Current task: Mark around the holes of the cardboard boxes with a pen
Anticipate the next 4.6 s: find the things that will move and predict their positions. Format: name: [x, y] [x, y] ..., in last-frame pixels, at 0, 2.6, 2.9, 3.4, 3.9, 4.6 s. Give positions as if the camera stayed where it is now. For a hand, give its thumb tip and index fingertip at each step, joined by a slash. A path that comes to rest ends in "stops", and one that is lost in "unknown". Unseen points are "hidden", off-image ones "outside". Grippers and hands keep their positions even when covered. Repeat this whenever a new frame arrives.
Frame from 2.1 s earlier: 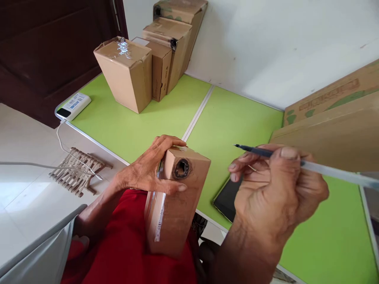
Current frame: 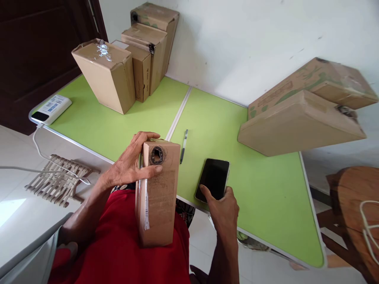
smartphone: [213, 181] [162, 168] [166, 170] [194, 170] [271, 179] [294, 195]
narrow cardboard box with a white side label: [158, 193] hidden [145, 205] [160, 195] stops
right hand: [203, 184]/[216, 189] [202, 174]/[157, 178] [203, 177]/[162, 176] [233, 177]/[196, 170] [318, 190]/[257, 173] [310, 198]/[275, 183]

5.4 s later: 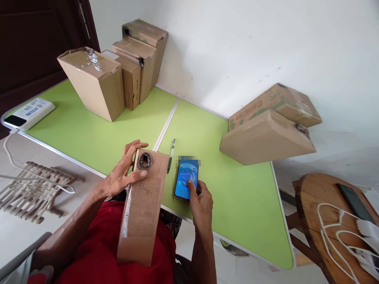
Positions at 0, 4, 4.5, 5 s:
narrow cardboard box with a white side label: [142, 207] [274, 161] stops
wide taped cardboard box with a corner hole: [94, 84] [170, 166] [145, 195] [132, 210]
left hand: [147, 171]/[148, 148] [122, 166]/[129, 152] [116, 201]/[120, 160] [121, 219]/[113, 166]
right hand: [189, 177]/[189, 185] [176, 184]/[161, 175] unknown

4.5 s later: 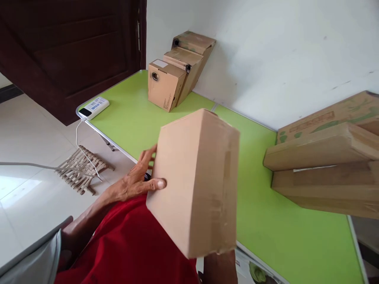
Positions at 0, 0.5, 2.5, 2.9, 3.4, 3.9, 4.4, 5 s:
wide taped cardboard box with a corner hole: [194, 181] [188, 184] [209, 227] [201, 226] [194, 219] [195, 220] [191, 218] [190, 221]
left hand: [165, 181]/[163, 151] [172, 196]/[163, 152] [179, 262]/[183, 191] [196, 257]/[207, 184] [197, 244]/[209, 176] [199, 243]/[218, 185] [209, 247]/[213, 179] [200, 222]/[210, 176]

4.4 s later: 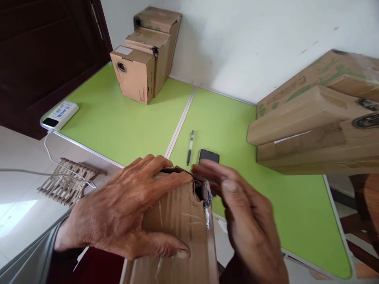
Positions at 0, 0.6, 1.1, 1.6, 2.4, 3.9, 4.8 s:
black and clear pen: [190, 148] [190, 148] [190, 148] [197, 154] hidden hidden [189, 153]
smartphone: [208, 160] [208, 160] [214, 170] [210, 169] [210, 169] [210, 169] hidden
wide taped cardboard box with a corner hole: [172, 229] [168, 236] [163, 232] [172, 226] [172, 233] [170, 229] [170, 237]
left hand: [192, 260]/[192, 176] [179, 234]/[186, 175] [167, 233]/[183, 178] [181, 233]/[189, 176] [186, 238]/[181, 167] [185, 237]/[186, 172] [176, 226]/[179, 171]
right hand: [221, 174]/[203, 162] [209, 179]/[228, 177] [200, 175]/[214, 167] unknown

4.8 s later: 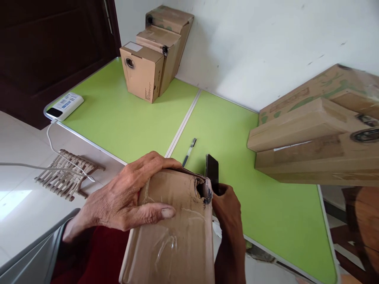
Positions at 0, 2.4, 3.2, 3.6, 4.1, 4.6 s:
smartphone: hidden hidden [233, 225] [288, 213] [270, 219] [228, 179]
left hand: [178, 219]/[182, 168] [176, 204]/[182, 168] [171, 188]/[180, 165] [167, 189]/[180, 164] [161, 184]/[173, 162] [157, 183]/[171, 162]

